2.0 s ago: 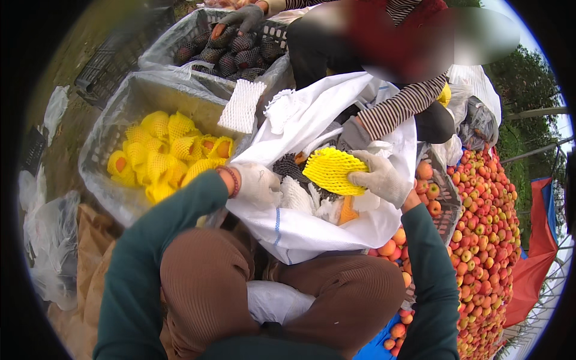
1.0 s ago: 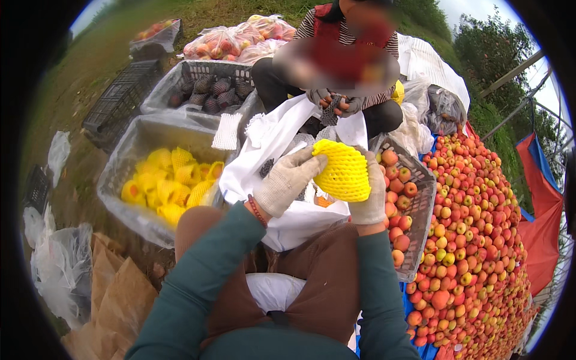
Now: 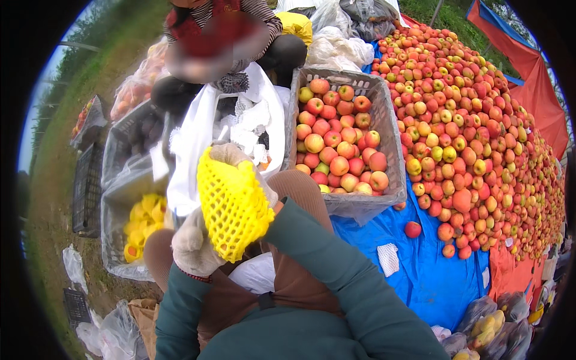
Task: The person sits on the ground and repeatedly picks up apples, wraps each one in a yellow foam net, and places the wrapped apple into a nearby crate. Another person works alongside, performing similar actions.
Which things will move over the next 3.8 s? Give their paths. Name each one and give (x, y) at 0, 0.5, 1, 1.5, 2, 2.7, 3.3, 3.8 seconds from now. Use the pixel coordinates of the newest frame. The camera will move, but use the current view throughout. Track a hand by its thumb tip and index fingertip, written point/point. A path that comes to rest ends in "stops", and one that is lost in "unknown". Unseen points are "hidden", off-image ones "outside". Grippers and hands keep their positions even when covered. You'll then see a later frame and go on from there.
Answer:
yellow foam net: (231, 205) (209, 207) (210, 178) (200, 173) (202, 176) (201, 179) (209, 258) (146, 238)
red apple: hidden hidden hidden hidden hidden (222, 184) (220, 280) (144, 238)
left hand: (183, 227)/(210, 185) (154, 220)/(193, 175) (186, 174)/(205, 162) (184, 172)/(202, 157) (176, 166)/(200, 151) (218, 199)/(223, 162) (151, 331)/(183, 273) (150, 244)/(135, 214)
right hand: (211, 155)/(199, 164) (225, 187)/(213, 179) (324, 134)/(330, 123) (336, 170)/(337, 157) (338, 170)/(346, 157) (236, 199)/(226, 156) (236, 255)/(228, 233) (173, 260)/(162, 257)

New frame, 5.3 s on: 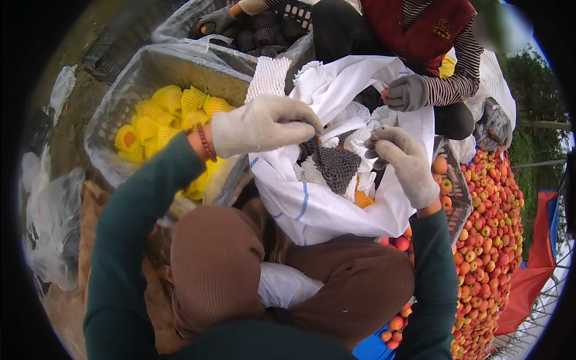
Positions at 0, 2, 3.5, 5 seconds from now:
yellow foam net: hidden hidden (377, 211) (359, 344)
dark gray foam net: (335, 166) (318, 152) hidden hidden
left hand: (302, 137)/(309, 132) (282, 176)/(273, 174) (400, 187)/(402, 155) outside/(367, 348)
right hand: (376, 149)/(368, 144) (292, 162)/(293, 155) (397, 191)/(407, 157) (372, 300)/(366, 295)

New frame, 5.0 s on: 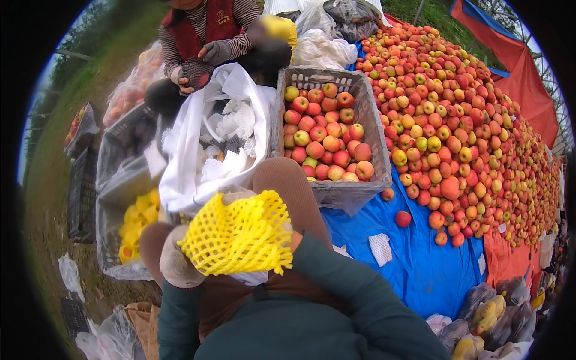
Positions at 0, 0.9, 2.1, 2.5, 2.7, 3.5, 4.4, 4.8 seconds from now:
yellow foam net: (239, 234) (216, 202) (223, 215) (200, 236) (229, 227) (142, 227) (122, 215) (125, 216)
red apple: (364, 170) (362, 166) (307, 156) (187, 244) (229, 249) (129, 232) (120, 215) (125, 216)
left hand: (175, 262)/(219, 225) (194, 203)/(210, 183) (202, 207)/(225, 192) (184, 241)/(206, 204) (179, 288)/(202, 230) (147, 225)/(129, 206) (123, 216)/(116, 210) (126, 216)/(118, 213)
right hand: (234, 199)/(216, 197) (354, 162)/(352, 157) (320, 166)/(316, 135) (245, 207)/(228, 174) (247, 221)/(237, 215) (167, 240)/(159, 238) (213, 152)/(214, 151) (219, 161)/(216, 155)

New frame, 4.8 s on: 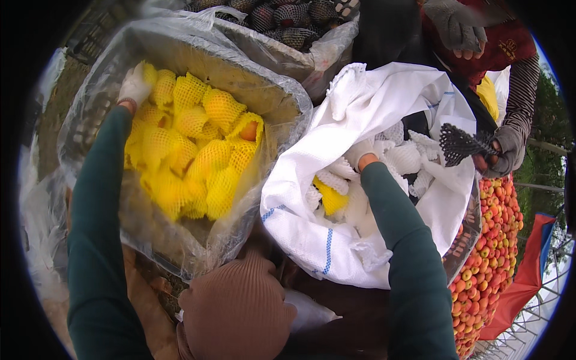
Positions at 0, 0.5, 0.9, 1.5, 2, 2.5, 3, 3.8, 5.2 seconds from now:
yellow foam net: (148, 76) (136, 86) stops
red apple: (146, 77) (135, 90) stops
yellow foam net: (330, 196) (330, 196) (331, 168) (403, 270) (344, 341) (300, 344) (330, 336) (344, 358) (350, 286)
red apple: hidden hidden hidden hidden (418, 314) (418, 314) (418, 314) (418, 314) (439, 327)
left hand: (149, 77)/(141, 62) (213, 154)/(224, 140) (208, 217)/(220, 206) outside/(422, 340) outside outside outside outside outside/(394, 329)
right hand: (333, 145)/(334, 131) (323, 202)/(337, 188) (351, 178)/(349, 166) (427, 347)/(435, 312) outside outside outside/(376, 358) outside (446, 336)/(453, 309)

